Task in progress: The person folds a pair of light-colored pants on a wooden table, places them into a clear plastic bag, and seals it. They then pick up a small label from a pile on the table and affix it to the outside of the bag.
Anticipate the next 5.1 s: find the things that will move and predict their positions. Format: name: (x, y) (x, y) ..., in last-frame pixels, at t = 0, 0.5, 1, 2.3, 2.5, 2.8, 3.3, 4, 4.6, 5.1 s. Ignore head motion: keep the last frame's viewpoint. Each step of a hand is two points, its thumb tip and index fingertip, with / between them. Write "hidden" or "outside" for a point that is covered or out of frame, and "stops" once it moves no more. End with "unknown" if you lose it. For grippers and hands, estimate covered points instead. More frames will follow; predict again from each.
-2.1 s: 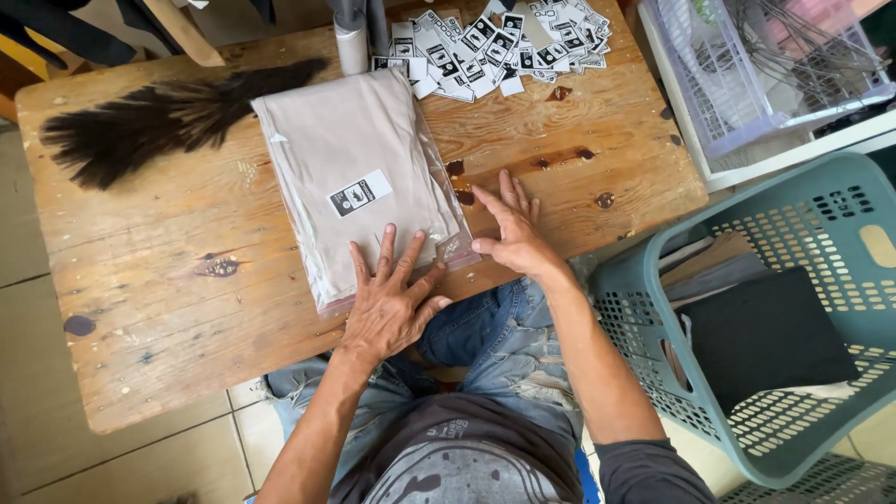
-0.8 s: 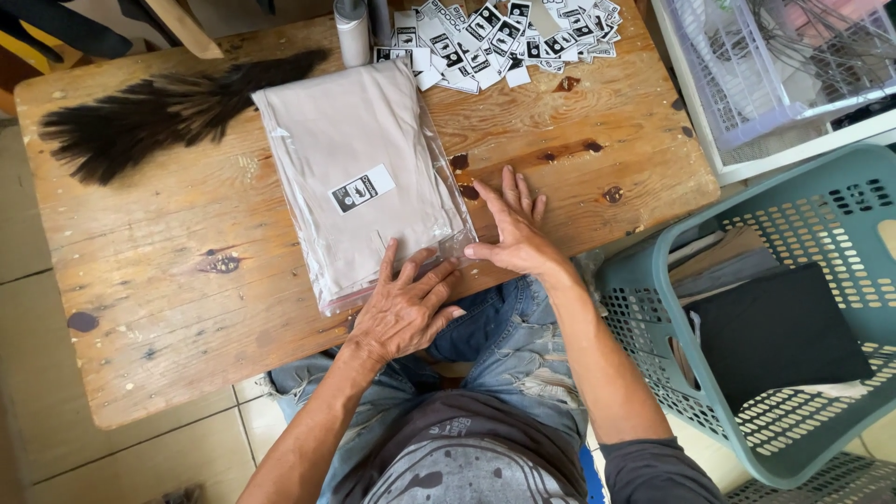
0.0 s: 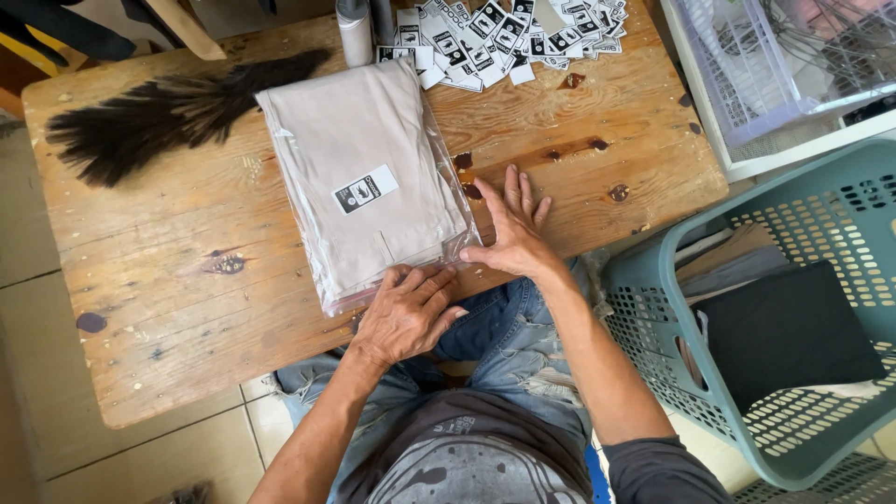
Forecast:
left hand: (464, 308)/(454, 290) (461, 309)/(451, 291) (461, 307)/(445, 286) (456, 306)/(440, 299) (457, 307)/(441, 300) (457, 305)/(440, 300) (449, 298)/(435, 301) (434, 313)/(422, 295) stops
right hand: (461, 261)/(478, 183) (448, 263)/(470, 186) (449, 263)/(464, 188) (436, 271)/(462, 190) (436, 270)/(462, 188) (435, 271)/(462, 189) (463, 261)/(489, 185) (472, 253)/(497, 181) (426, 276)/(441, 197) (417, 278)/(438, 195)

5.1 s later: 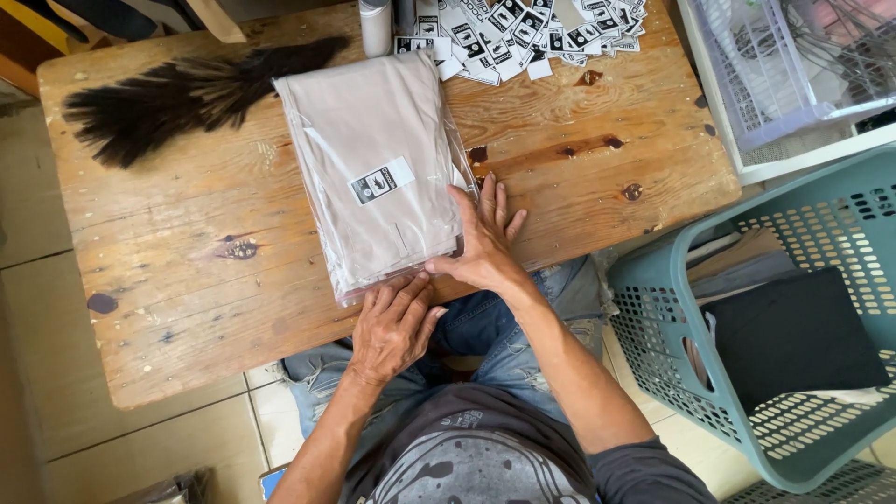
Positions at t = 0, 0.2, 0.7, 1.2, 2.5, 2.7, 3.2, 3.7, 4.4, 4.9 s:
left hand: (441, 308)/(432, 291) (443, 306)/(433, 290) (444, 306)/(433, 290) (443, 305)/(434, 290) (375, 321)/(353, 297) (372, 325)/(348, 304) (369, 328)/(346, 311) (367, 324)/(347, 311) (366, 323)/(348, 298) (367, 322)/(349, 297)
right hand: (428, 270)/(452, 187) (444, 262)/(454, 191) (440, 266)/(453, 191) (435, 268)/(454, 192) (429, 274)/(454, 194) (388, 270)/(401, 188) (342, 292)/(331, 211) (348, 292)/(334, 212) (367, 281)/(356, 209) (367, 287)/(355, 214)

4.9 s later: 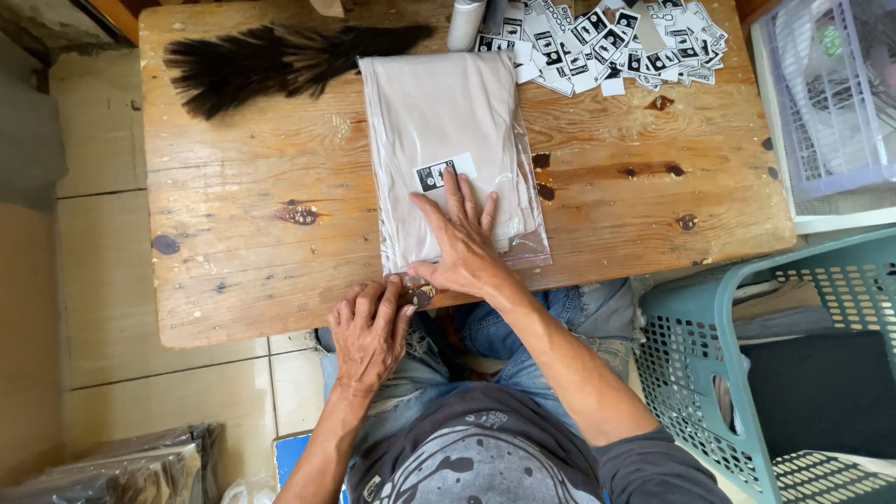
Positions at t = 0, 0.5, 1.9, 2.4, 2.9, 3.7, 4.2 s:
left hand: (411, 305)/(397, 278) (414, 304)/(407, 274) (413, 304)/(424, 277) (430, 301)/(431, 273) (433, 302)/(438, 268) (433, 301)/(444, 272) (461, 296)/(454, 266)
right hand: (414, 271)/(415, 198) (417, 271)/(420, 197) (429, 271)/(440, 201) (443, 269)/(444, 204) (453, 263)/(452, 200) (503, 263)/(527, 197) (546, 248)/(569, 200)

